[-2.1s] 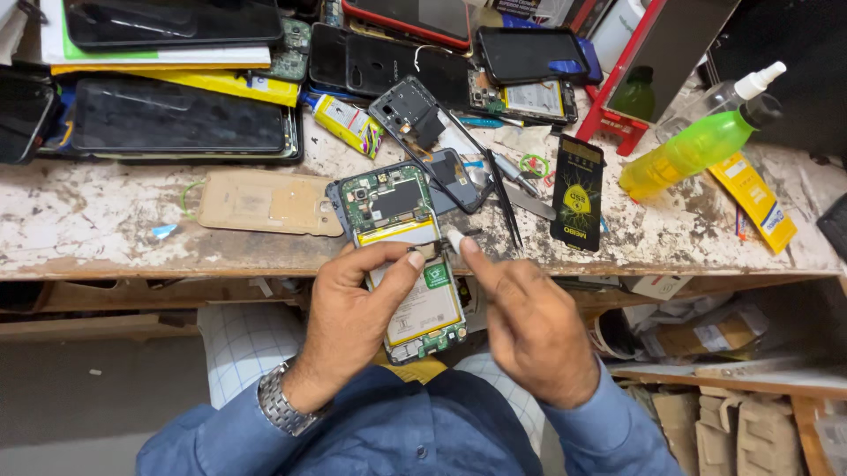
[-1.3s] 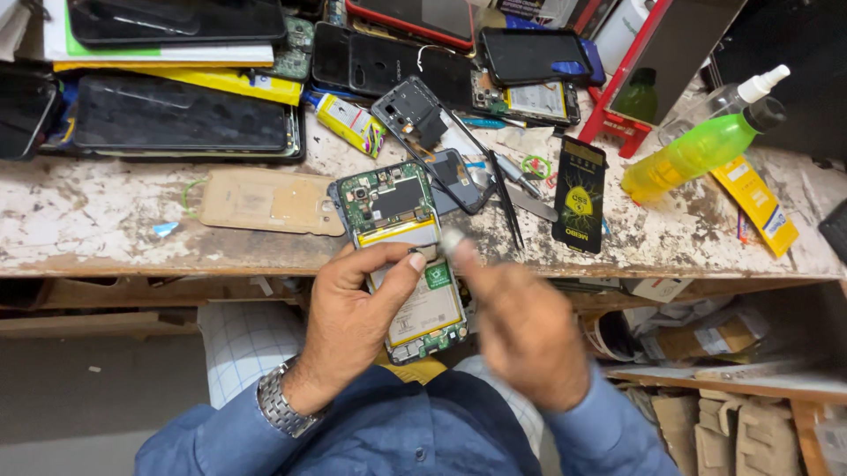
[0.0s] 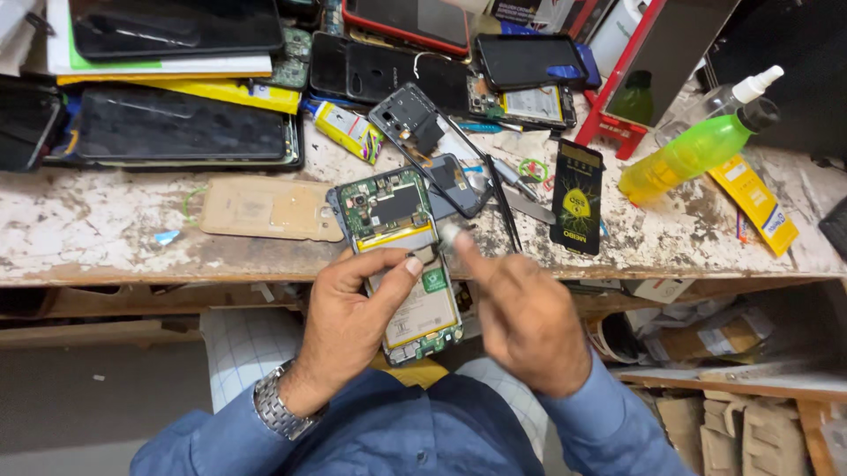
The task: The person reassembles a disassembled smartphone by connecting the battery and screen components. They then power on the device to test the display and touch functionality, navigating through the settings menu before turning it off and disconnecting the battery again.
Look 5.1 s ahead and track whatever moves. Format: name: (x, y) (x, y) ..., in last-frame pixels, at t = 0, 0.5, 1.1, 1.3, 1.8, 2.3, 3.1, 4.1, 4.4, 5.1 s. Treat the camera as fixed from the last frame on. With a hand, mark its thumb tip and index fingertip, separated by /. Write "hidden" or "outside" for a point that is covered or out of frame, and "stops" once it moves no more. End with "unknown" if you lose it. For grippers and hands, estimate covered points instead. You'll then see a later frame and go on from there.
opened Oppo smartphone with exposed battery: (400, 264) (399, 264) (396, 267) (396, 271) (411, 271) (406, 270) (408, 285) (411, 292) stops
white and green toothbrush: (479, 270) (452, 299) (641, 184) (619, 179) (615, 203) stops
small black phone speaker module: (435, 251) (442, 252) (438, 248) (437, 247) (461, 259) (458, 272) (450, 271) stops
left hand: (411, 271)/(417, 264) (409, 265)/(418, 256) (406, 267)/(415, 264) (403, 265)/(415, 266) (423, 278)/(429, 262) (422, 286)/(437, 264) (422, 283)/(427, 279) (423, 283)/(432, 286) (421, 283)/(429, 285) (423, 287)/(429, 279)
right hand: (493, 289)/(464, 232) (461, 323)/(429, 271) (638, 180)/(643, 164) (616, 181)/(622, 180) (552, 257)/(534, 231) (509, 264)/(504, 239) (488, 280)/(485, 265) (476, 290)/(476, 264) stops

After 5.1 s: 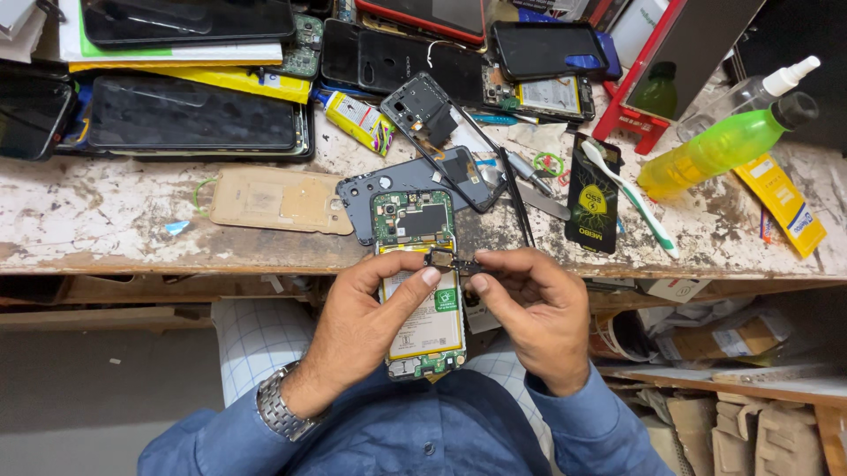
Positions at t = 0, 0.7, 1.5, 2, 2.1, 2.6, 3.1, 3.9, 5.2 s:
opened Oppo smartphone with exposed battery: (420, 284) (412, 276) (412, 277) (416, 278) (409, 271) (388, 218) (384, 216) (381, 218) (354, 236)
small black phone speaker module: (457, 264) (444, 269) (444, 272) (443, 269) (446, 268) (466, 274) (410, 294) (407, 296) (427, 305)
left hand: (429, 281)/(436, 272) (429, 278)/(429, 277) (413, 267)/(424, 272) (385, 247)/(426, 259) (397, 256)/(425, 248) (385, 241)/(382, 163) (384, 235)/(380, 160) (383, 236)/(378, 164) (385, 276)/(241, 199)
right hand: (482, 283)/(485, 257) (467, 287)/(471, 267) (463, 289)/(468, 268) (464, 288)/(472, 267) (468, 286)/(475, 266) (494, 277)/(494, 266) (439, 288)/(428, 278) (415, 297)/(415, 276) (442, 290)/(435, 253)

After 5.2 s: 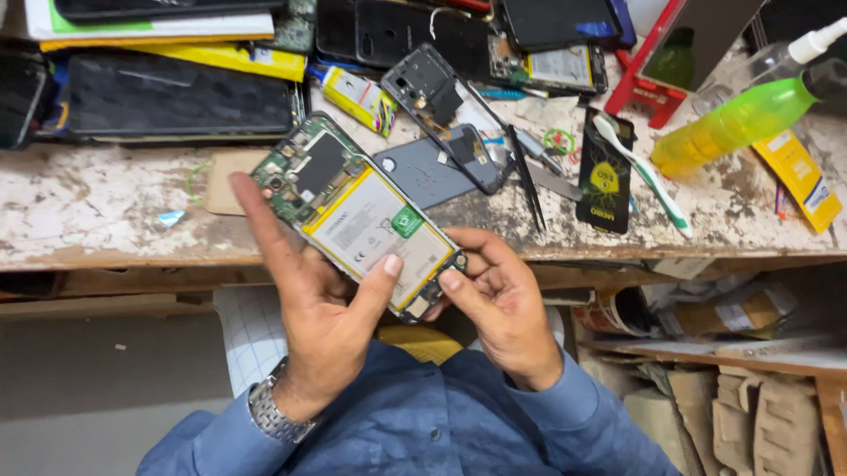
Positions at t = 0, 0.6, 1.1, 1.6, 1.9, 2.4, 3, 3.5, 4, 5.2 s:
opened Oppo smartphone with exposed battery: (357, 218) (396, 173) (406, 175) (405, 182) (400, 197) (390, 196) (385, 200) (387, 197) (388, 200) (394, 193)
small black phone speaker module: (434, 291) (434, 268) (440, 267) (429, 275) (434, 284) (431, 283) (432, 284) (435, 286) (435, 287) hidden
left hand: (390, 262)/(236, 181) (411, 272)/(402, 222) (417, 267)/(401, 220) (412, 272)/(396, 222) (419, 283)/(407, 224) (412, 279)/(398, 225) (411, 288)/(395, 225) (413, 287)/(397, 226) (416, 291)/(398, 226) (419, 283)/(398, 224)
right hand: (449, 274)/(442, 235) (461, 261)/(457, 231) (462, 256)/(457, 237) (451, 258)/(448, 249) (454, 271)/(453, 256) (451, 280)/(443, 264) (462, 283)/(450, 260) (459, 282)/(456, 263) (456, 280)/(451, 250) (441, 271)/(438, 240)

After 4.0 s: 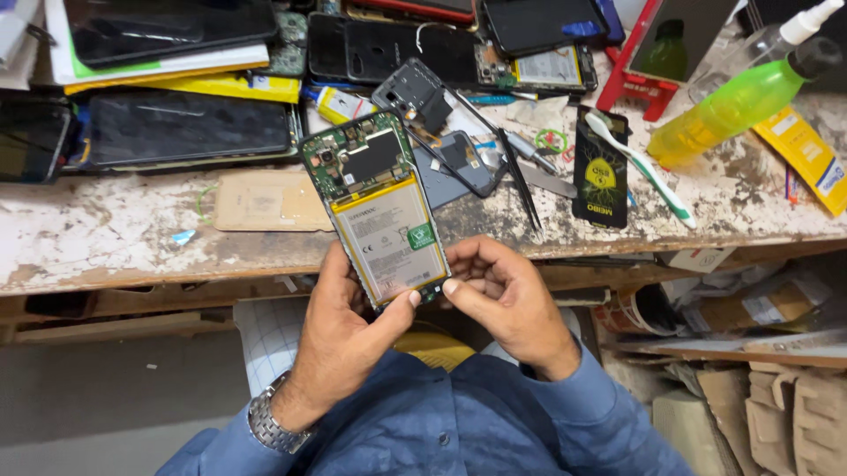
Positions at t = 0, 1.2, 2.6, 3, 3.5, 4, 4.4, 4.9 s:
opened Oppo smartphone with exposed battery: (376, 212) (381, 204) outside outside outside outside outside outside
left hand: (409, 299)/(387, 236) (410, 291)/(387, 234) (429, 106)/outside (426, 84)/outside (424, 92)/outside (420, 95)/outside (424, 94)/outside (417, 101)/outside
right hand: (451, 285)/(444, 256) (435, 277)/(430, 247) outside outside (451, 6)/outside (454, 8)/outside (457, 11)/outside (458, 14)/(462, 5)

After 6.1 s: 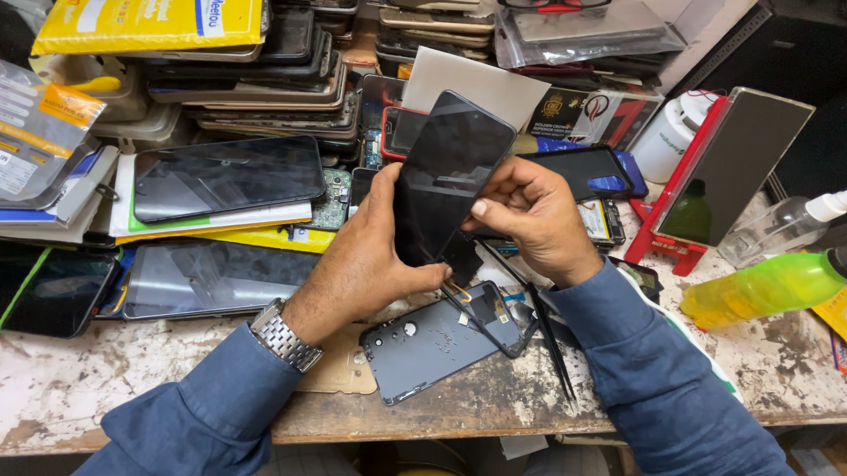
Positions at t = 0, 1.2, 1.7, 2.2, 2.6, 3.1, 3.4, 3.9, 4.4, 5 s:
opened Oppo smartphone with exposed battery: (449, 177) (449, 178) (448, 178) (450, 177) (448, 178) (439, 166) (442, 174) (435, 162) (405, 143) (386, 136)
left hand: (442, 274)/(395, 160) (441, 274)/(394, 161) (442, 274)/(394, 162) (442, 275)/(394, 162) (442, 274)/(395, 162) (440, 260)/(385, 150) (459, 283)/(399, 153) (441, 259)/(383, 146) (432, 242)/(364, 132) (423, 228)/(358, 126)
right hand: (479, 204)/(482, 195) (480, 205)/(481, 194) (480, 205)/(482, 196) (480, 205)/(482, 196) (480, 206)/(481, 195) (464, 215)/(458, 181) (473, 203)/(468, 172) (469, 198)/(462, 167) (455, 215)/(452, 157) (452, 227)/(441, 185)

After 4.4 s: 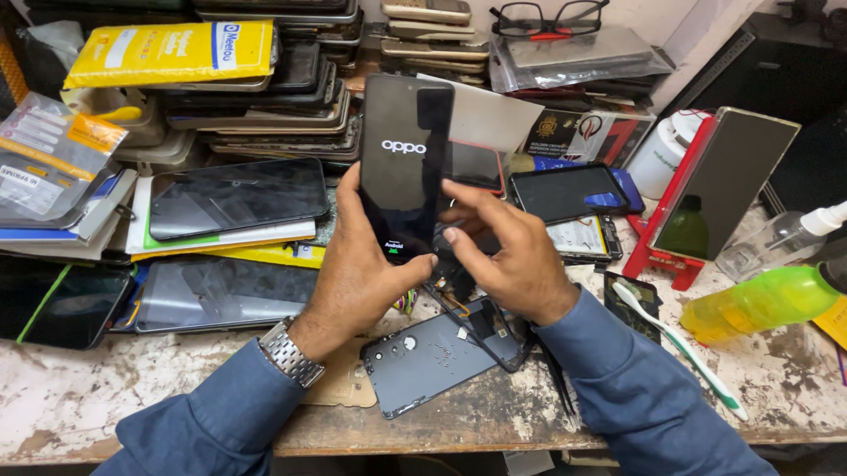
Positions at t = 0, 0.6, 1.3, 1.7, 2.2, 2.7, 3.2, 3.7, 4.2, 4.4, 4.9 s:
opened Oppo smartphone with exposed battery: (402, 168) (385, 161) (385, 160) (384, 159) (385, 155) (379, 158) (382, 159) (390, 157) (387, 152) (384, 151) (379, 148)
left hand: (430, 261)/(364, 158) (422, 248)/(358, 153) (422, 251)/(354, 153) (422, 250)/(352, 153) (420, 245)/(343, 146) (410, 248)/(334, 149) (410, 250)/(335, 148) (413, 251)/(333, 147) (415, 249)/(328, 145) (413, 246)/(326, 147) (411, 246)/(321, 147)
right hand: (452, 235)/(448, 180) (449, 246)/(438, 207) (448, 250)/(435, 217) (447, 249)/(436, 217) (448, 246)/(436, 210) (437, 245)/(425, 209) (434, 244)/(421, 209) (436, 243)/(426, 209) stops

